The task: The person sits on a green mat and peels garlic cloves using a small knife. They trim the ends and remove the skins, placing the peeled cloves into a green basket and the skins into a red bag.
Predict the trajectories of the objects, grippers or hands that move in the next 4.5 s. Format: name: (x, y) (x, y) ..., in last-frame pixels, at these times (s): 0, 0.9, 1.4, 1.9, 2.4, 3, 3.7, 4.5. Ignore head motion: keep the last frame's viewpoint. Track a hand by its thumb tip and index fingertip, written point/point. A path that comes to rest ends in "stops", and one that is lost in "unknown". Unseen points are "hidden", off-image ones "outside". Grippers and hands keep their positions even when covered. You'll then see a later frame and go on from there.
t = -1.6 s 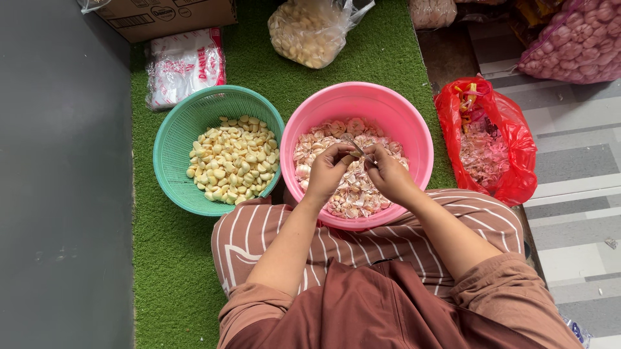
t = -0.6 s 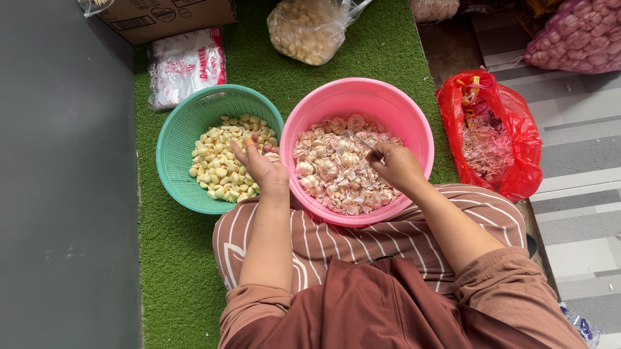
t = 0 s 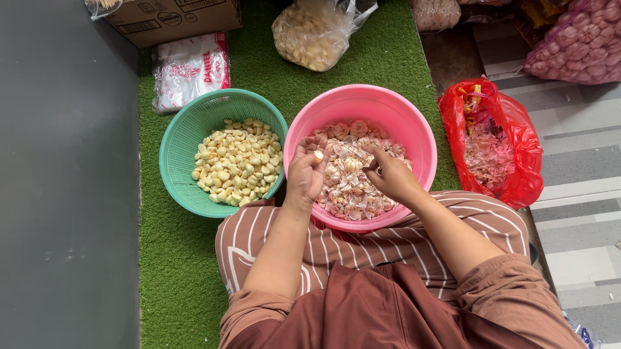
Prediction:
small knife: (369, 167) (363, 154) (359, 154) (362, 161) (356, 156) (363, 151) (361, 154) (370, 149)
garlic clove: (318, 155) (348, 156) (352, 160) (353, 162) (351, 165) (352, 160) (355, 159) (358, 156)
left hand: (320, 156)/(312, 139) (353, 159)/(356, 154) (355, 162)/(354, 160) (355, 165)/(355, 163) (354, 166)/(355, 165) (359, 163)/(359, 161) (351, 175)/(357, 170) (362, 171)/(360, 151)
right hand: (367, 173)/(364, 147) (368, 169)/(363, 144) (368, 172)/(360, 149) (366, 174)/(365, 160) (363, 175)/(364, 163) (366, 168)/(363, 161) (363, 172)/(365, 165) (368, 169)/(365, 154)

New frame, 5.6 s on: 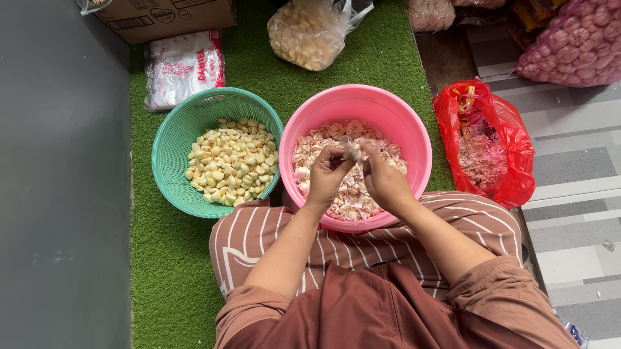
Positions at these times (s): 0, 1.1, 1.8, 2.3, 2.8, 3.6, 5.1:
right hand: (369, 173)/(367, 145) (368, 166)/(361, 146) (362, 170)/(361, 162) (359, 168)/(361, 156) (363, 168)/(364, 160) (364, 168)/(358, 148) (361, 169)/(362, 152)

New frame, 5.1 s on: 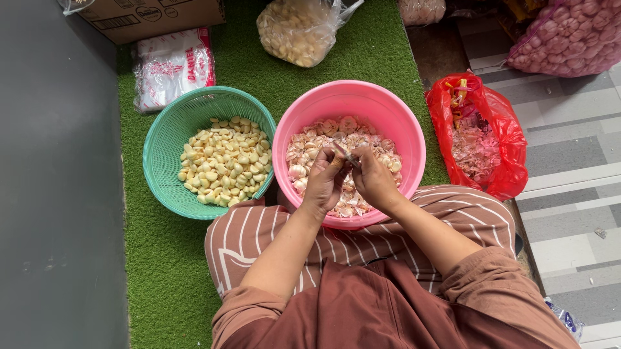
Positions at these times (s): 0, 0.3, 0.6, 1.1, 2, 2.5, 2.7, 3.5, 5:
small knife: (347, 156) (354, 151) (355, 158) (356, 149) (351, 154) (348, 157) (352, 154) (367, 138) (367, 158)
left hand: (339, 157)/(337, 153) (340, 157)/(340, 151) (341, 155)/(338, 151) (342, 157)/(341, 152) (340, 157)/(340, 148) (339, 156)/(341, 147) (344, 159)/(343, 147) (344, 160)/(337, 145) (327, 151)/(327, 143)
right hand: (356, 169)/(356, 152) (356, 166)/(355, 157) (363, 171)/(354, 151) (359, 166)/(355, 156) (357, 169)/(352, 152) (357, 171)/(354, 155) (361, 166)/(356, 157) (372, 158)/(369, 132) (359, 159)/(362, 159)

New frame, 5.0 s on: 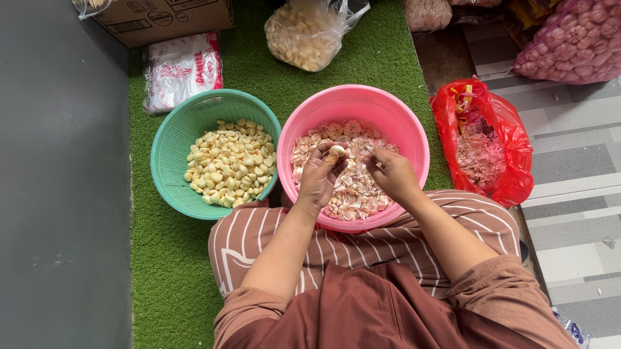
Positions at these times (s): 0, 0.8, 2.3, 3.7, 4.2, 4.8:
small knife: (373, 160) (350, 158) (357, 163) (358, 154) (351, 156) (371, 148)
left hand: (333, 152)/(333, 144) (343, 154)/(338, 150) (343, 157)/(343, 146) (346, 159)/(345, 149) (347, 160)/(346, 153) (330, 150)/(341, 142)
right hand: (364, 161)/(367, 161) (363, 175)/(357, 158) (367, 176)/(358, 149) (365, 171)/(360, 153) (365, 173)/(360, 157) (376, 164)/(371, 140)

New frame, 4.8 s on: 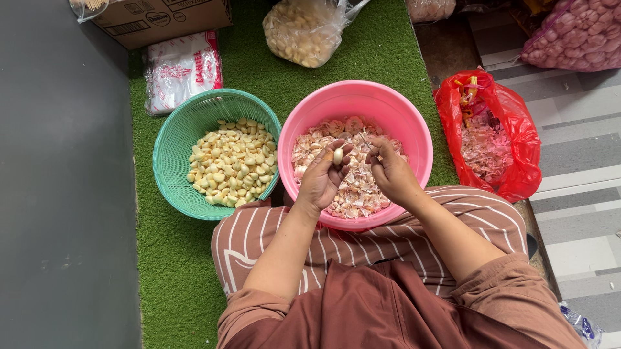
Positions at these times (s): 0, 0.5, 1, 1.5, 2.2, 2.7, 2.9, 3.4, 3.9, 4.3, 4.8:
small knife: (370, 146) (375, 156) (375, 163) (370, 150) (366, 152) (365, 152) (366, 152) (367, 150) (377, 145) (375, 148) (353, 158)
garlic clove: (338, 156) (305, 148) hidden hidden hidden hidden hidden hidden hidden hidden hidden
garlic clove: hidden hidden hidden hidden hidden hidden (350, 173) (354, 160) (347, 165) (360, 159) (351, 160)
left hand: (329, 150)/(340, 141) (301, 142)/(306, 133) (341, 168)/(336, 154) (337, 190)/(339, 189) (346, 182)/(349, 182) (360, 197)/(352, 191) (354, 177)/(352, 172) (354, 161)/(356, 156) (350, 159)/(346, 147) (359, 160)/(360, 156) (351, 165)/(347, 159)
right hand: (375, 162)/(369, 139) (372, 160)/(372, 150) (371, 169)/(379, 170) (374, 168)/(377, 145) (371, 169)/(372, 149) (370, 169)/(370, 150) (372, 170)/(370, 149) (363, 167)/(359, 155) (366, 162)/(367, 156) (364, 163)/(363, 152) (366, 175)/(360, 148)

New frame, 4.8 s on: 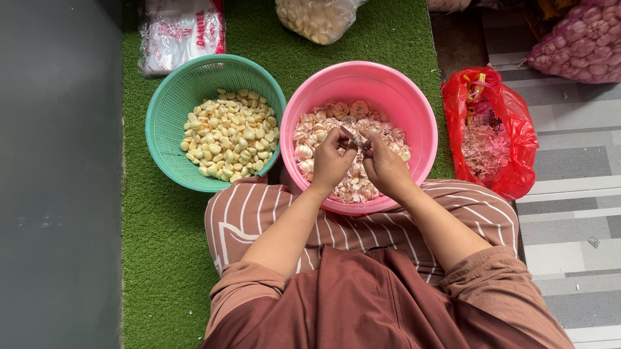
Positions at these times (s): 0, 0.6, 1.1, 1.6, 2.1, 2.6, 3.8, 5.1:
small knife: (356, 140) (358, 138) (360, 140) (369, 128) (371, 128) (376, 131) (362, 133) (355, 142)
garlic clove: (353, 142) (355, 144) (357, 147) (358, 140) (360, 139) (348, 130) (359, 140) (347, 139)
left hand: (353, 147)/(350, 140) (358, 146)/(351, 146) (360, 149)/(354, 147) (358, 142)/(357, 132) (362, 140)/(362, 133) (349, 135)/(350, 124) (358, 145)/(357, 136) (352, 137)/(350, 129)
right hand: (367, 158)/(365, 130) (368, 158)/(367, 138) (367, 155)/(367, 140) (369, 152)/(364, 142) (370, 148)/(370, 140) (368, 147)/(371, 147) (370, 154)/(367, 144) (365, 160)/(362, 136)

